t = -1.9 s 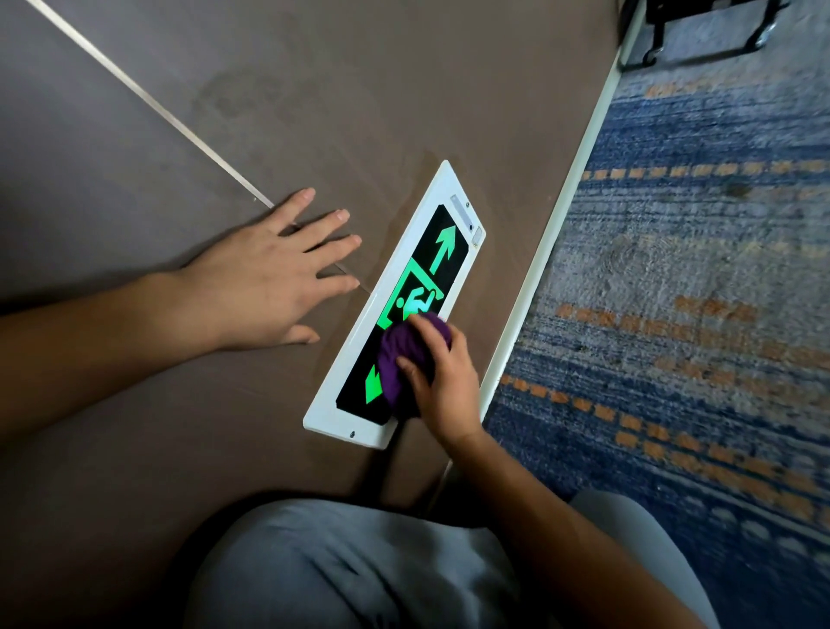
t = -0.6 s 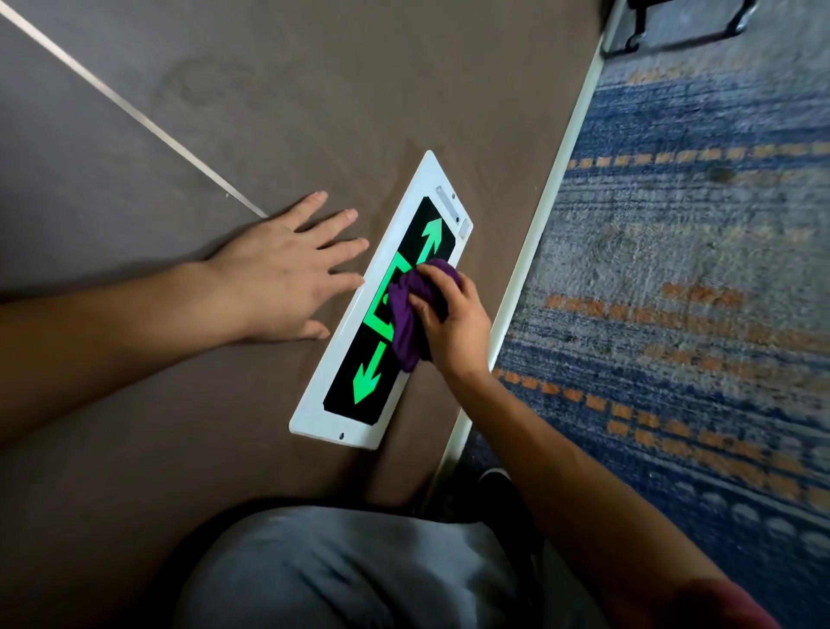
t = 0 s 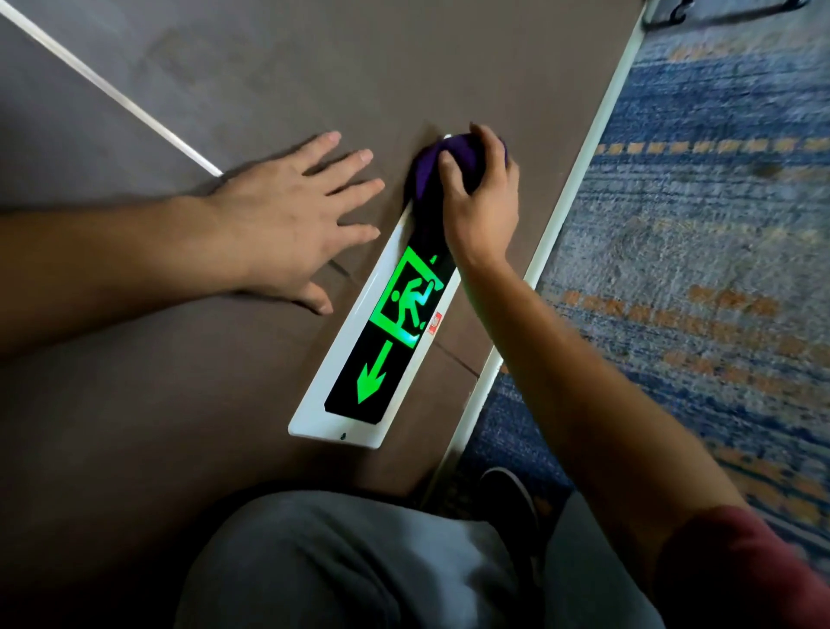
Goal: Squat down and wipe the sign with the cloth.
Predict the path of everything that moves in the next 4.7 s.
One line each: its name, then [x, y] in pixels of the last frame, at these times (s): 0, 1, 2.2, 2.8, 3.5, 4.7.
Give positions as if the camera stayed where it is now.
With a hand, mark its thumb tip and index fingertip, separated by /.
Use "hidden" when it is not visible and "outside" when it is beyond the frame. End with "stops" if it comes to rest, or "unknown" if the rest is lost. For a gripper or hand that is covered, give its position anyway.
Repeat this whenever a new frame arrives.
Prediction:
purple cloth: [450, 175] [466, 196] [511, 301] [499, 296] [479, 292] [528, 271]
left hand: [338, 304]/[384, 219] [350, 295]/[385, 207] [478, 279]/[468, 233] [471, 257]/[485, 244] [455, 254]/[466, 235] [480, 208]/[468, 141]
right hand: [448, 157]/[473, 129] [469, 176]/[486, 151] [515, 269]/[528, 227] [510, 266]/[549, 191] [546, 259]/[540, 225] [586, 288]/[618, 219]

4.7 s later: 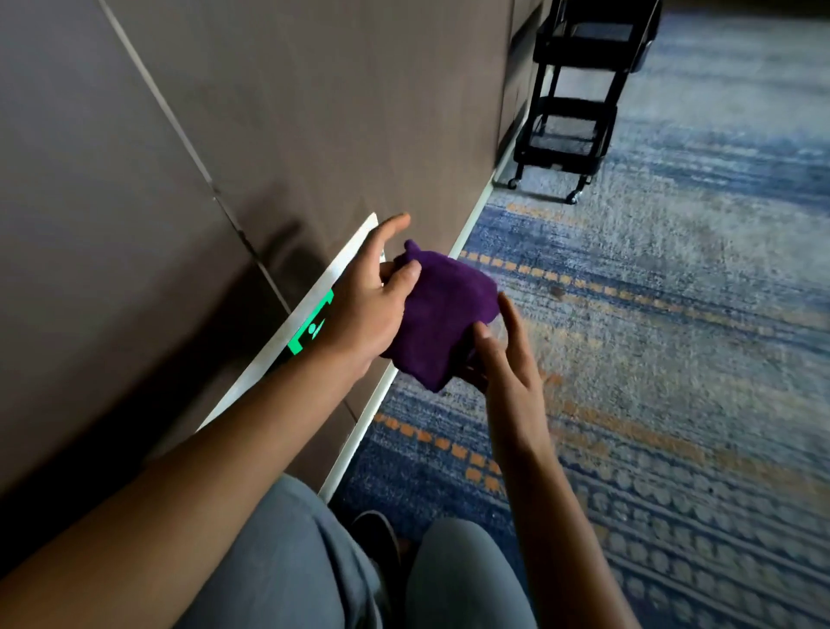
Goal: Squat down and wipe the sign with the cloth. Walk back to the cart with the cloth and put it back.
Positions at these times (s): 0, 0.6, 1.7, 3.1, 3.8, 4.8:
purple cloth: [438, 315] [509, 333] hidden outside outside outside
left hand: [412, 266]/[410, 222] [470, 310]/[463, 281] unknown
right hand: [476, 329]/[493, 292] [531, 331]/[549, 285] unknown

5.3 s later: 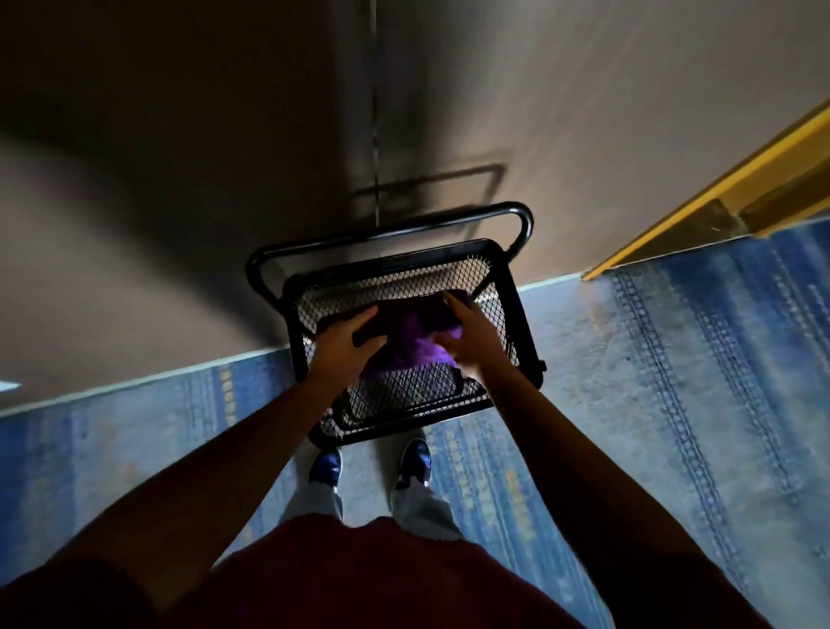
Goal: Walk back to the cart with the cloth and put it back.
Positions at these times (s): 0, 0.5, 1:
purple cloth: [403, 335] [410, 353] [406, 359]
left hand: [384, 341]/[375, 310] [377, 357]/[380, 323] [375, 362]/[371, 333]
right hand: [431, 338]/[446, 295] [436, 358]/[447, 317] [446, 358]/[469, 321]

